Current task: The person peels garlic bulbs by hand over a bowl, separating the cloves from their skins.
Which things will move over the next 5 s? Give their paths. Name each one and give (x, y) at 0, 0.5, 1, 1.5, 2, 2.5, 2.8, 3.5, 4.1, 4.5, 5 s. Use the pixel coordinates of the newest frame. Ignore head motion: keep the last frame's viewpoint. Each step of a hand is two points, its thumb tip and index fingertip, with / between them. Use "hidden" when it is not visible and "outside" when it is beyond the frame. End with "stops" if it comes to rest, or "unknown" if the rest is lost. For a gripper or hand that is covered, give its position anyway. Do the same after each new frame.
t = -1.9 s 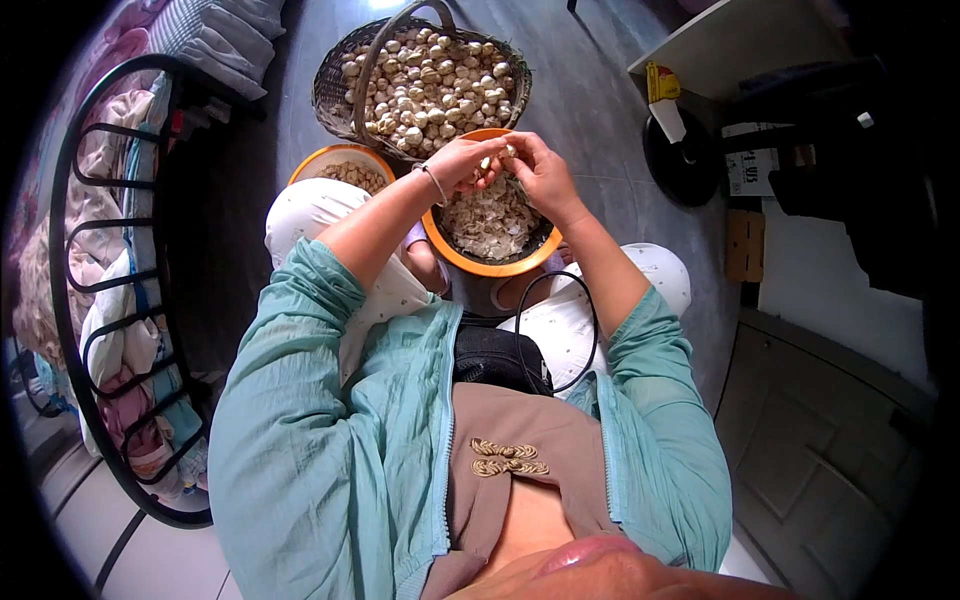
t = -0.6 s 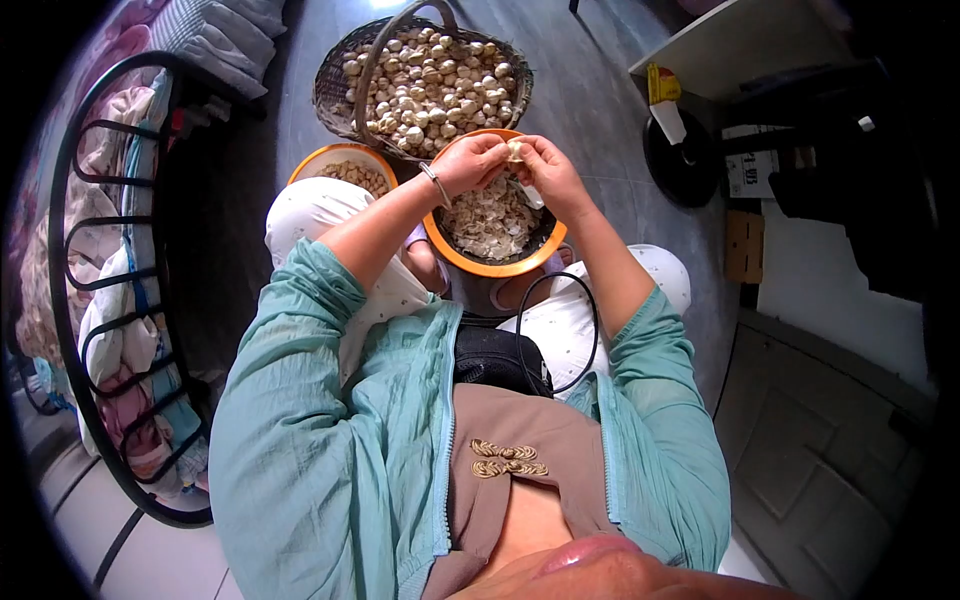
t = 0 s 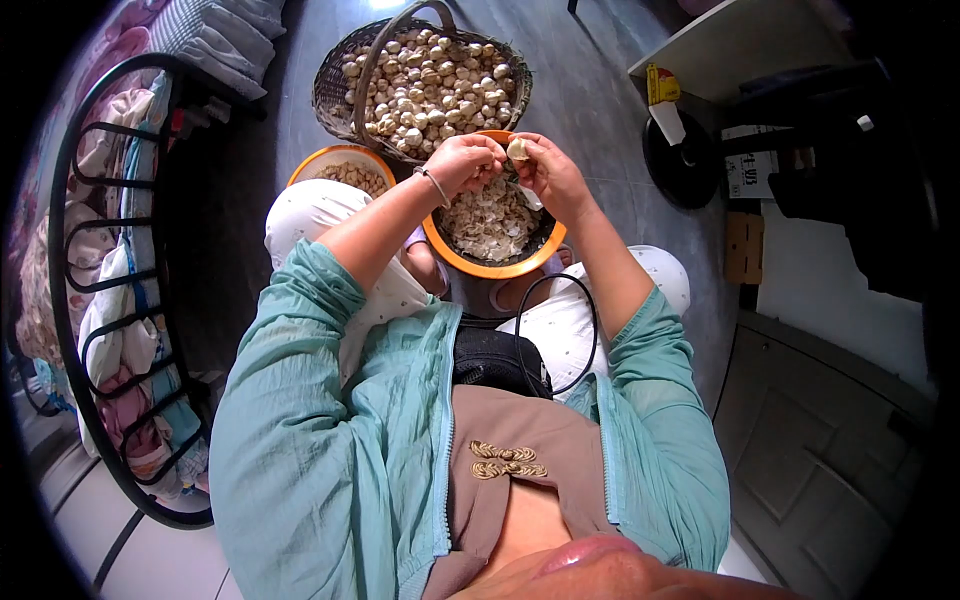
small garlic bulb piece: (518, 150) (513, 146) (511, 147) (511, 148) (509, 150) (507, 151) (506, 155) (507, 163) (507, 169) (507, 168) (506, 160)
left hand: (497, 147)/(502, 152) (512, 144)/(506, 157) (503, 166)/(487, 183) (507, 145)/(506, 160) (506, 149)/(507, 162) (510, 148)/(514, 158) (512, 154)/(498, 163) (512, 173)/(494, 166) (521, 184)/(498, 167) (519, 181)/(496, 166) (504, 157)/(490, 159)
right hand: (530, 139)/(516, 134) (523, 139)/(508, 133) (517, 146)/(505, 131) (511, 153)/(504, 139) (510, 153)/(501, 142) (511, 151)/(505, 143) (513, 153)/(512, 144) (515, 155)/(505, 159) (513, 164)/(499, 162) (511, 166)/(495, 162) (513, 158)/(499, 155)

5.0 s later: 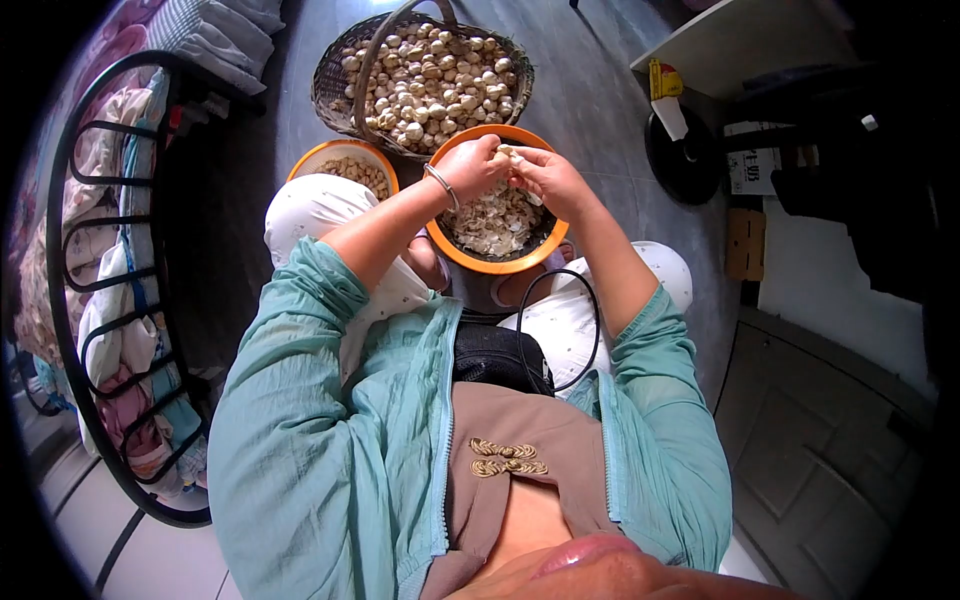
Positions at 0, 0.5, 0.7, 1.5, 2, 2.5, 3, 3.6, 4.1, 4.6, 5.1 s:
small garlic bulb piece: (509, 154) (508, 150) (509, 151) (522, 149) (518, 151) (509, 146) (507, 144) (493, 155) (492, 163) (496, 172) (494, 163)
left hand: (506, 151)/(492, 153) (506, 146)/(497, 155) (504, 144)/(501, 160) (517, 144)/(507, 166) (516, 146)/(510, 168) (507, 135)/(516, 153) (506, 135)/(514, 152) (498, 131)/(509, 148) (501, 135)/(514, 150) (503, 135)/(519, 160) (512, 137)/(522, 144)
right hand: (516, 153)/(501, 150) (521, 149)/(508, 148) (522, 147)/(510, 147) (521, 149)/(519, 148) (521, 148)/(521, 145) (528, 153)/(527, 159) (510, 149)/(515, 150) (518, 142)/(514, 143) (564, 118)/(532, 126) (576, 117)/(534, 119) (571, 118)/(542, 120)

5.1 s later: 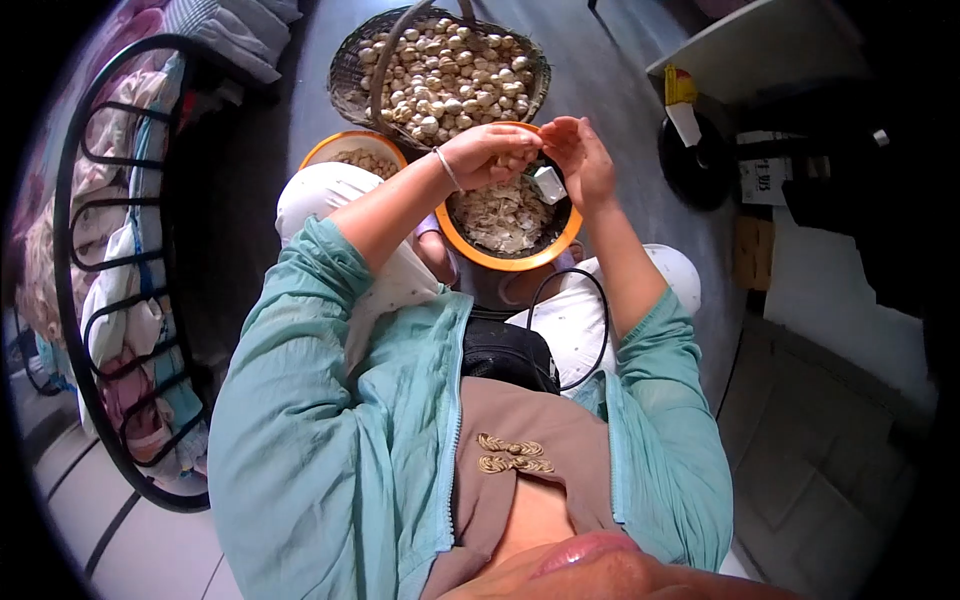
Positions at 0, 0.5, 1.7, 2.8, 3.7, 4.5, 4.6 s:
left hand: (529, 134)/(538, 141) (320, 94)/(318, 101) (444, 126)/(428, 119) (510, 163)/(498, 143) (519, 165)/(493, 164) (519, 170)/(503, 168) (518, 162)/(506, 162)
right hand: (588, 118)/(559, 119) (555, 128)/(543, 127) (548, 130)/(536, 137) (524, 147)/(514, 149) (517, 151)/(519, 147) (514, 158)/(517, 160) (520, 153)/(519, 155)

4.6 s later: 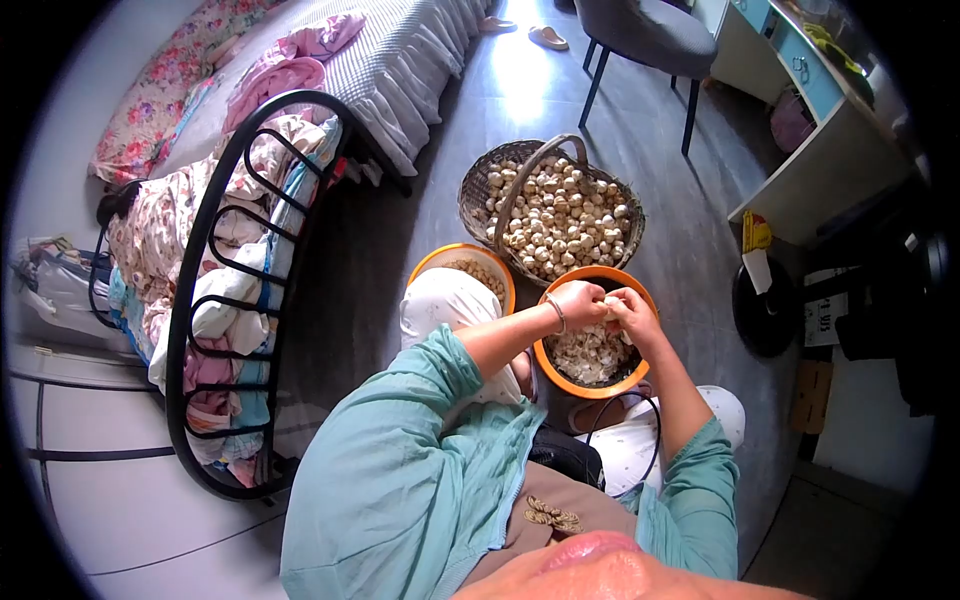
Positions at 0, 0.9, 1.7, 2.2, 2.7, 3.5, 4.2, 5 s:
left hand: (607, 302)/(598, 301) (624, 291)/(614, 300) (619, 295)/(605, 302) (605, 274)/(606, 295) (608, 285)/(605, 285) (605, 283)/(606, 303) (618, 291)/(601, 294) (616, 276)/(612, 290)
right hand: (610, 295)/(608, 297) (626, 284)/(607, 285) (621, 289)/(608, 293) (626, 286)/(615, 284) (627, 285)/(626, 281) (631, 284)/(611, 279) (624, 287)/(616, 286) (627, 284)/(620, 279)

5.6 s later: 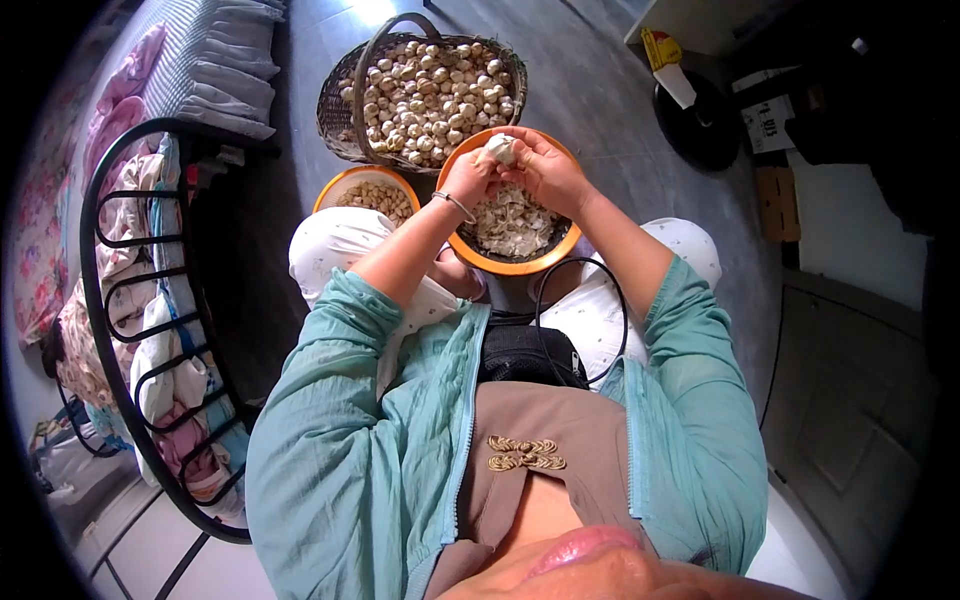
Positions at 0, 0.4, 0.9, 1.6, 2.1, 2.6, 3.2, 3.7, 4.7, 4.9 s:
left hand: (486, 135)/(504, 153) (490, 150)/(498, 146) (478, 127)/(494, 145) (502, 136)/(500, 156) (487, 130)/(502, 142) (508, 142)/(506, 142) (503, 150)/(504, 142) (502, 149)/(506, 154) (504, 149)/(507, 160) (512, 150)/(509, 163)
right hand: (517, 137)/(498, 130) (520, 136)/(515, 131) (506, 149)/(492, 136) (509, 144)/(500, 143) (513, 139)/(501, 139) (515, 140)/(507, 132) (510, 141)/(502, 132) (526, 132)/(507, 136) (524, 135)/(511, 152) (524, 135)/(511, 150)

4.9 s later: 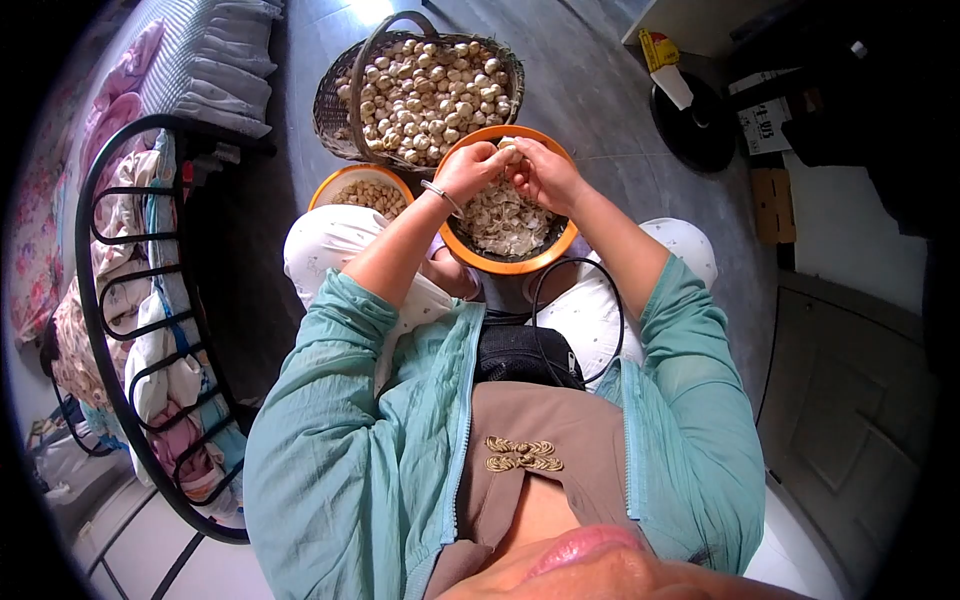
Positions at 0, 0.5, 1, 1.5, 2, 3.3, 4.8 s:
left hand: (509, 149)/(505, 162) (492, 164)/(491, 168) (497, 145)/(497, 140) stops
right hand: (521, 134)/(508, 149) (521, 134)/(507, 149) (507, 142)/(504, 138) (497, 159)/(500, 136) stops

